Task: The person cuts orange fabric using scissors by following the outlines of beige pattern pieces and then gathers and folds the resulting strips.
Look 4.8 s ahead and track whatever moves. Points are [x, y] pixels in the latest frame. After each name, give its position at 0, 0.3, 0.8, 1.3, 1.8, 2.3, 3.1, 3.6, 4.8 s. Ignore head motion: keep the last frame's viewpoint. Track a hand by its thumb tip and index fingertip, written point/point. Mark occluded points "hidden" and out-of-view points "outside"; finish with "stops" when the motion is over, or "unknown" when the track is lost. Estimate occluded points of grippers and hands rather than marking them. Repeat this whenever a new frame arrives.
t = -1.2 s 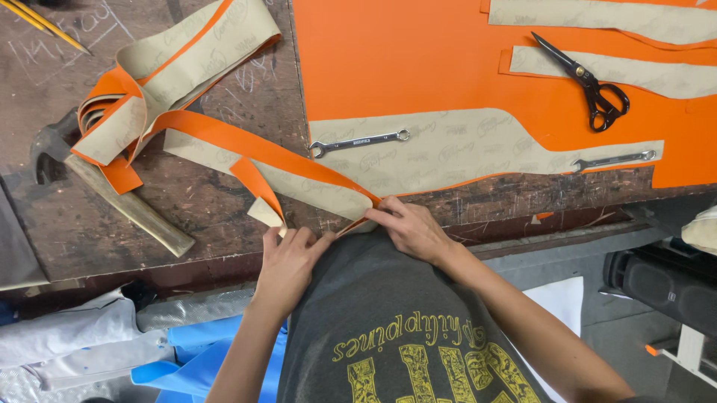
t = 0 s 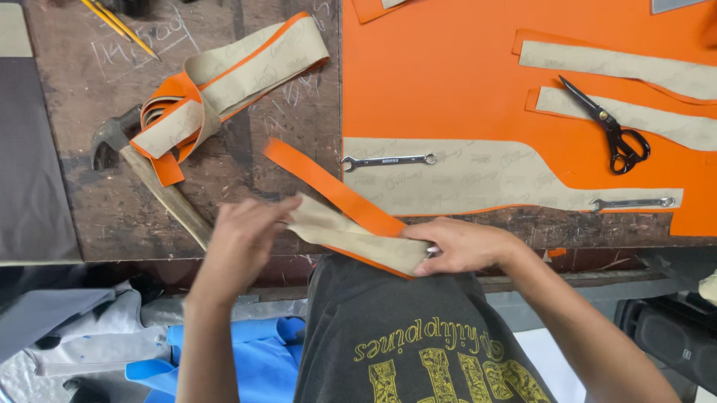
long orange and beige fabric strip: [353, 233] [355, 210] [376, 170] [367, 219] [362, 234] [357, 224] [368, 172] [421, 157] [390, 182]
folded bundle of orange and beige strips: [218, 90] [218, 90] [218, 90] [218, 90] [218, 90] [218, 90] [218, 90] [218, 90] [246, 45]
left hand: [281, 226]/[296, 199] [230, 190]/[228, 168] [259, 172]/[258, 147] [231, 205]/[229, 204] [218, 226]/[221, 219] [217, 209]/[219, 199] [233, 187]/[226, 179] [280, 174]/[278, 163] [321, 72]/[311, 49]
right hand: [420, 274]/[406, 250] [463, 243]/[465, 240] [501, 191]/[505, 184] [473, 262]/[470, 254] [473, 262]/[468, 255] [478, 236]/[476, 230] [475, 198]/[480, 190] [544, 164]/[549, 132] [422, 213]/[420, 207]

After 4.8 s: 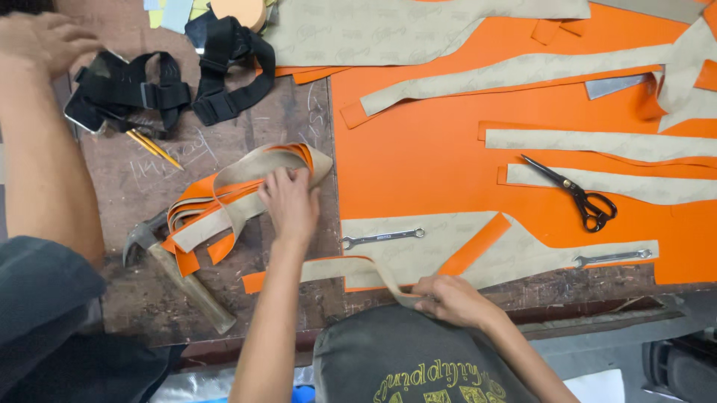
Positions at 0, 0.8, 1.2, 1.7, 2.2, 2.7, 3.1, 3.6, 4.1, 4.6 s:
long orange and beige fabric strip: [387, 278] [404, 305] [475, 293] [635, 334] [645, 390] outside outside hidden hidden hidden
folded bundle of orange and beige strips: [247, 196] [304, 190] [481, 323] hidden outside outside outside outside outside outside
left hand: [315, 191]/[305, 175] [286, 179]/[290, 146] [410, 219]/[361, 87] unknown
right hand: [418, 306]/[417, 299] [454, 323]/[449, 322] [537, 317]/[524, 313] [695, 383]/[691, 328] outside outside outside outside outside outside

